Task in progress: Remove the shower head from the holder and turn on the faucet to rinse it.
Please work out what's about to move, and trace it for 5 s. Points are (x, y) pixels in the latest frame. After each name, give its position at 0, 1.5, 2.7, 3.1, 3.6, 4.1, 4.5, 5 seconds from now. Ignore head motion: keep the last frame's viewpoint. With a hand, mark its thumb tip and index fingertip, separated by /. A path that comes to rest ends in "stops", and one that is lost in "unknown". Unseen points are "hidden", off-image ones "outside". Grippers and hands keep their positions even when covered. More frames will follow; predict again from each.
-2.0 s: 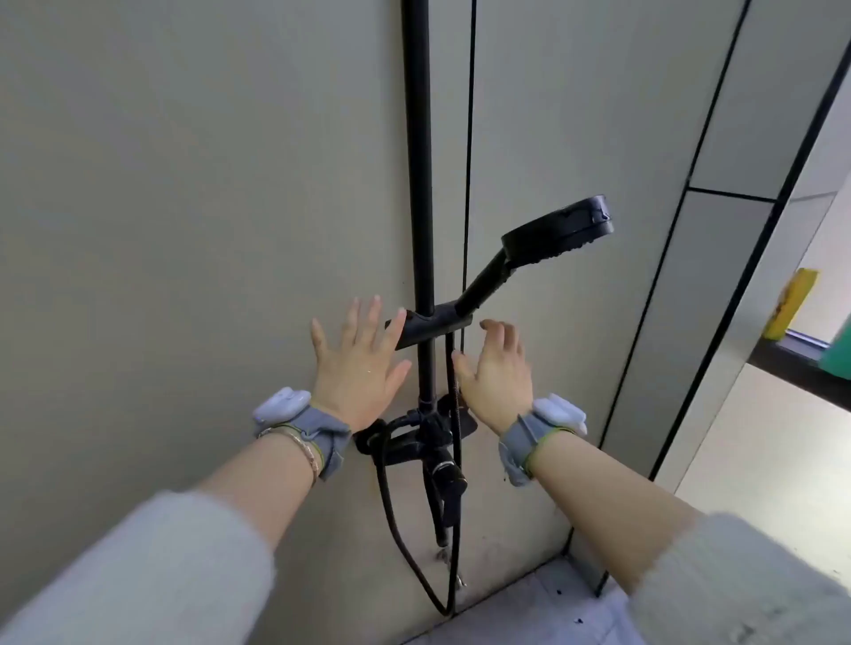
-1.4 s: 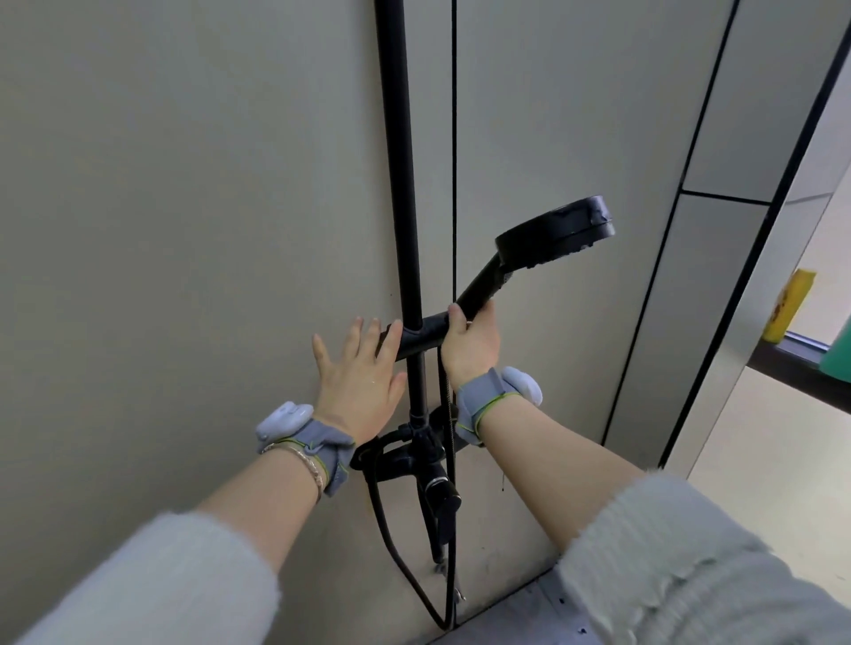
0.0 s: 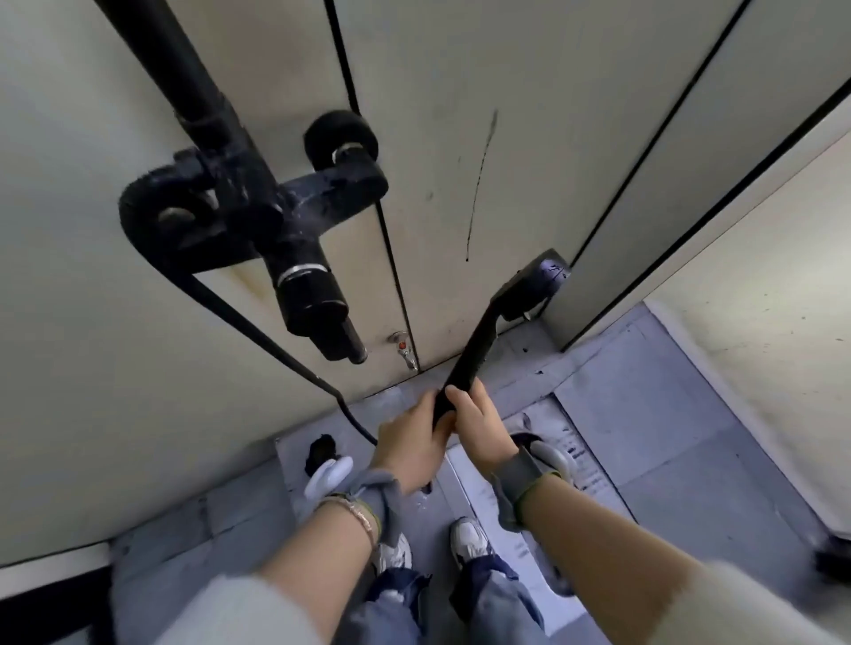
black handheld shower head: (505, 309) (426, 373) (435, 367) (439, 360) (434, 365) (428, 370) (422, 369) (418, 382)
left hand: (454, 410)/(447, 398) (420, 373)/(414, 377) (405, 376)/(403, 377) (408, 377)/(412, 368) (399, 374)/(402, 374) (395, 378)/(393, 381) (403, 382)/(399, 383) (407, 392)/(403, 387)
right hand: (445, 389)/(443, 390) (415, 351)/(411, 342) (412, 362)/(415, 380) (416, 361)/(414, 362) (405, 365)/(406, 366) (419, 358)/(416, 359) (417, 360)/(411, 364) (412, 389)/(409, 400)

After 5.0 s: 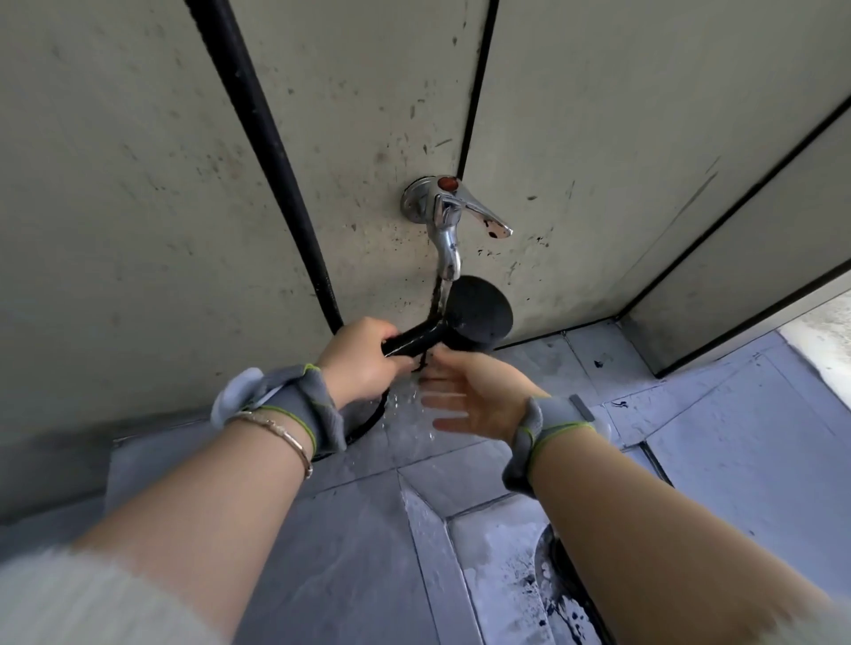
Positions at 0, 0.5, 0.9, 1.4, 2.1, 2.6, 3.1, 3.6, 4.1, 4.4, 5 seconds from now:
black handheld shower head: (452, 323) (418, 321) (441, 319) (433, 307) (410, 303) (418, 314) (424, 301) (432, 321) (420, 315) (416, 326) (434, 326)
left hand: (415, 354)/(406, 348) (385, 360)/(377, 345) (426, 335)/(403, 348) (440, 343)/(415, 361) (426, 325)/(406, 352) (438, 339)/(414, 359) (432, 323)/(419, 342) (422, 292)/(415, 364) (396, 287)/(415, 338) (394, 284)/(433, 339) (410, 279)/(421, 330)
right hand: (428, 351)/(415, 375) (449, 331)/(448, 313) (471, 336)/(468, 311) (406, 303)/(452, 267) (409, 290)/(407, 260) (438, 278)/(437, 258) (442, 273)/(457, 269) (453, 271)/(456, 293) (435, 304)/(427, 247) (424, 270)/(430, 279) (441, 277)/(446, 278)

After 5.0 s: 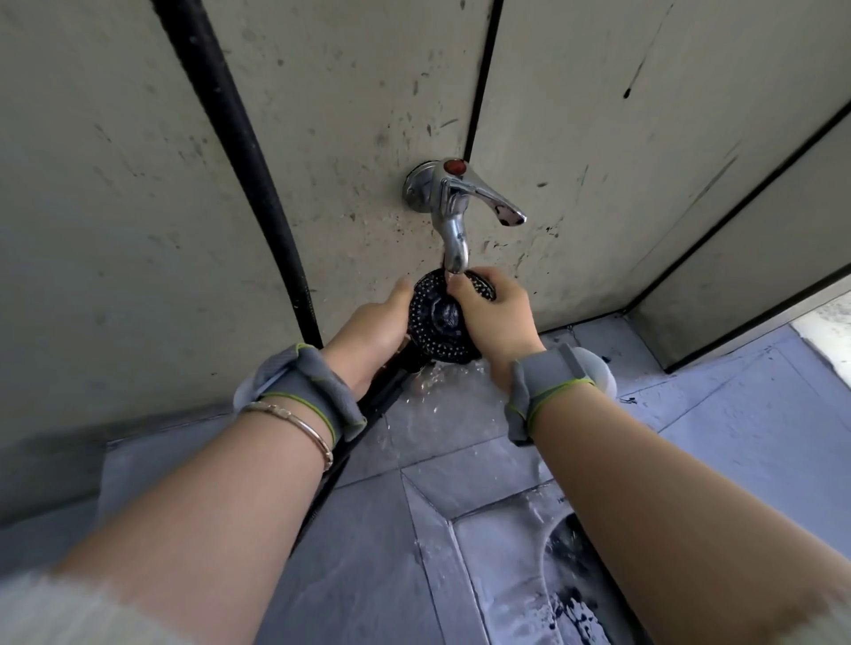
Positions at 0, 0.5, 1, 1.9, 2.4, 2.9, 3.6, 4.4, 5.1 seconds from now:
black handheld shower head: (439, 323) (446, 322) (456, 328) (442, 336) (441, 324) (439, 321) (432, 301) (431, 300) (454, 302)
left hand: (413, 274)/(424, 327) (426, 294)/(426, 336) (434, 319)/(435, 343) (422, 312)/(412, 335) (411, 301)/(409, 337) (413, 298)/(404, 337) (418, 297)/(420, 325) (412, 295)/(417, 336) (440, 330)/(421, 308)
right hand: (446, 271)/(452, 271) (462, 287)/(441, 279) (479, 292)/(449, 296) (446, 286)/(437, 287) (455, 288)/(444, 280) (446, 326)/(442, 278) (446, 295)/(451, 271) (469, 262)/(458, 246) (480, 252)/(455, 286)

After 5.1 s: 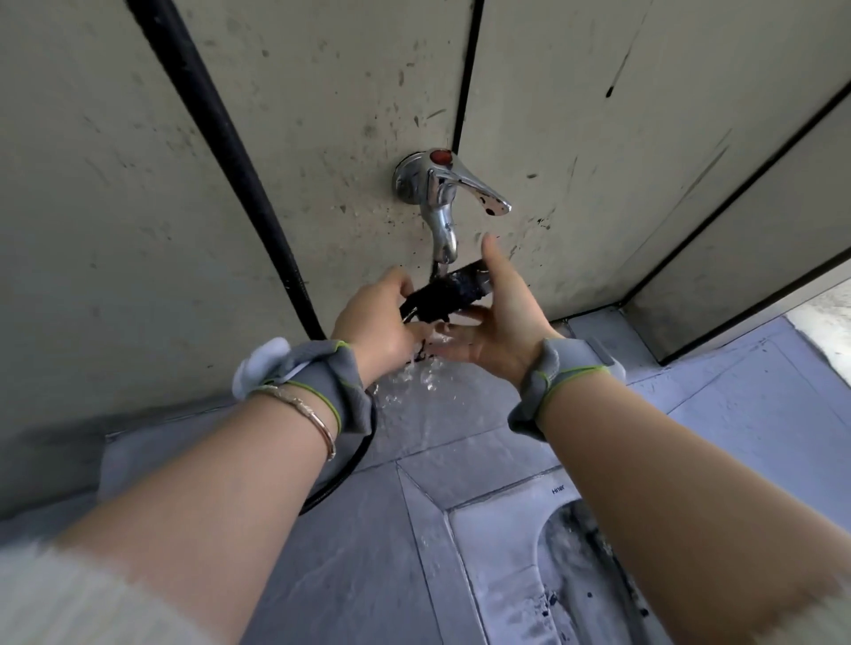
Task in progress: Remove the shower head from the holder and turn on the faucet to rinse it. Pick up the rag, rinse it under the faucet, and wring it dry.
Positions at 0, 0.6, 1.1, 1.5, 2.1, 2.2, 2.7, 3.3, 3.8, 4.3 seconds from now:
black handheld shower head: (445, 293) (463, 274) (471, 271) (411, 285) (447, 310) (469, 278) (534, 250) (447, 298) (191, 418) (58, 484)
left hand: (431, 321)/(413, 299) (440, 296)/(428, 301) (433, 319)/(415, 331) (384, 348)/(368, 358) (436, 337)/(417, 343) (435, 325)/(419, 330) (440, 320)/(434, 331) (404, 319)/(396, 320) (97, 444)/(90, 419) outside
right hand: (471, 243)/(446, 277) (490, 252)/(470, 259) (480, 246)/(491, 258) (409, 275)/(459, 248) (466, 253)/(449, 263) (500, 255)/(513, 238) (543, 225)/(539, 240) (497, 232)/(475, 224) (255, 408)/(238, 390) (137, 471)/(133, 457)

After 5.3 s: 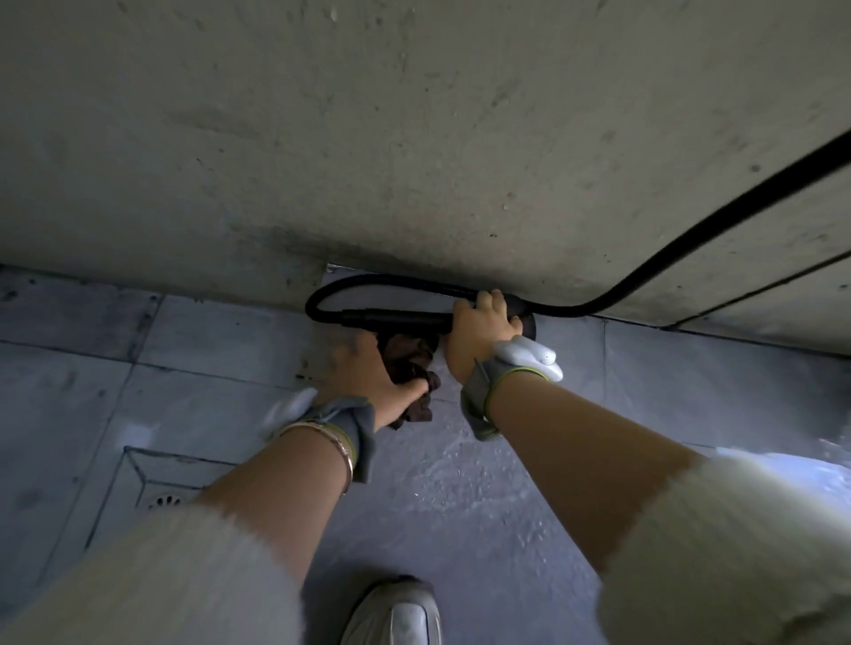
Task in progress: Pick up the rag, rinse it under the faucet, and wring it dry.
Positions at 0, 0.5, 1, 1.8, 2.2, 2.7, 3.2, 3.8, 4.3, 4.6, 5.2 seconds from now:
black handheld shower head: (439, 323) (489, 321) stops
dark brown rag: (411, 376) (410, 381) (819, 434) outside outside outside outside outside outside outside outside
left hand: (423, 376)/(375, 341) (389, 366)/(383, 356) outside outside outside outside outside outside outside outside outside
right hand: (457, 341)/(460, 301) (461, 422)/(446, 363) outside outside outside outside outside outside outside outside outside

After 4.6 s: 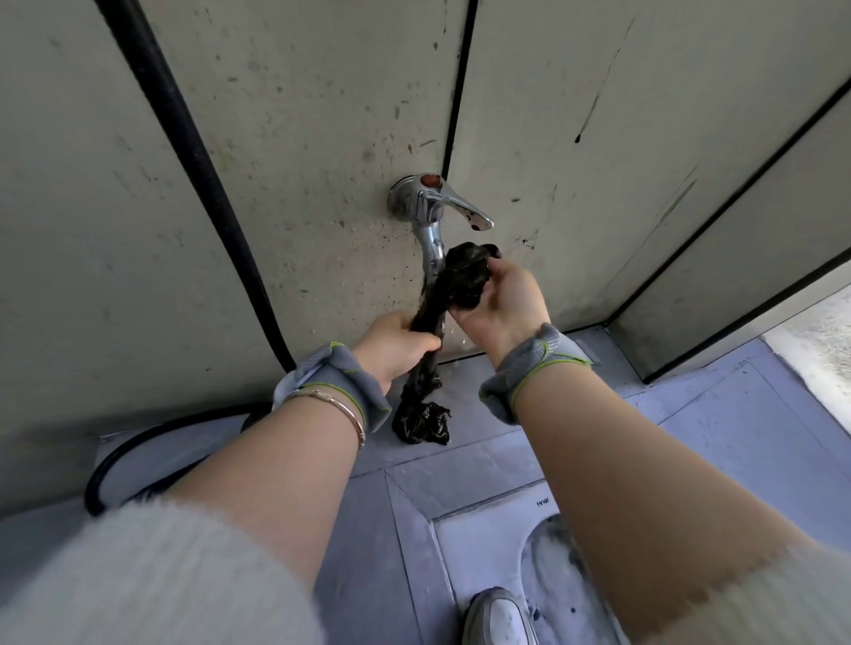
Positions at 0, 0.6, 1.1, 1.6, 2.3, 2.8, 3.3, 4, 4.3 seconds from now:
chrome faucet lever: (461, 205) (461, 205) (461, 205) (461, 205) (461, 205) (461, 205) (457, 205) (446, 213) (446, 213)
dark brown rag: (433, 319) (411, 366) (424, 347) (431, 320) (418, 344) (435, 323) (428, 327) (470, 372) (479, 348)
left hand: (438, 338)/(440, 331) (414, 312)/(421, 284) (386, 301)/(391, 301) (404, 333)/(423, 321) (435, 312)/(445, 323) (442, 289)/(448, 295) (436, 297)/(430, 301) (487, 334)/(470, 327) (509, 336)/(515, 346)
right hand: (474, 262)/(456, 253) (444, 299)/(435, 301) (433, 332)/(425, 318) (452, 285)/(442, 287) (420, 278)/(417, 286) (457, 264)/(439, 249) (463, 213)/(466, 230) (452, 306)/(445, 299) (456, 286)/(467, 281)

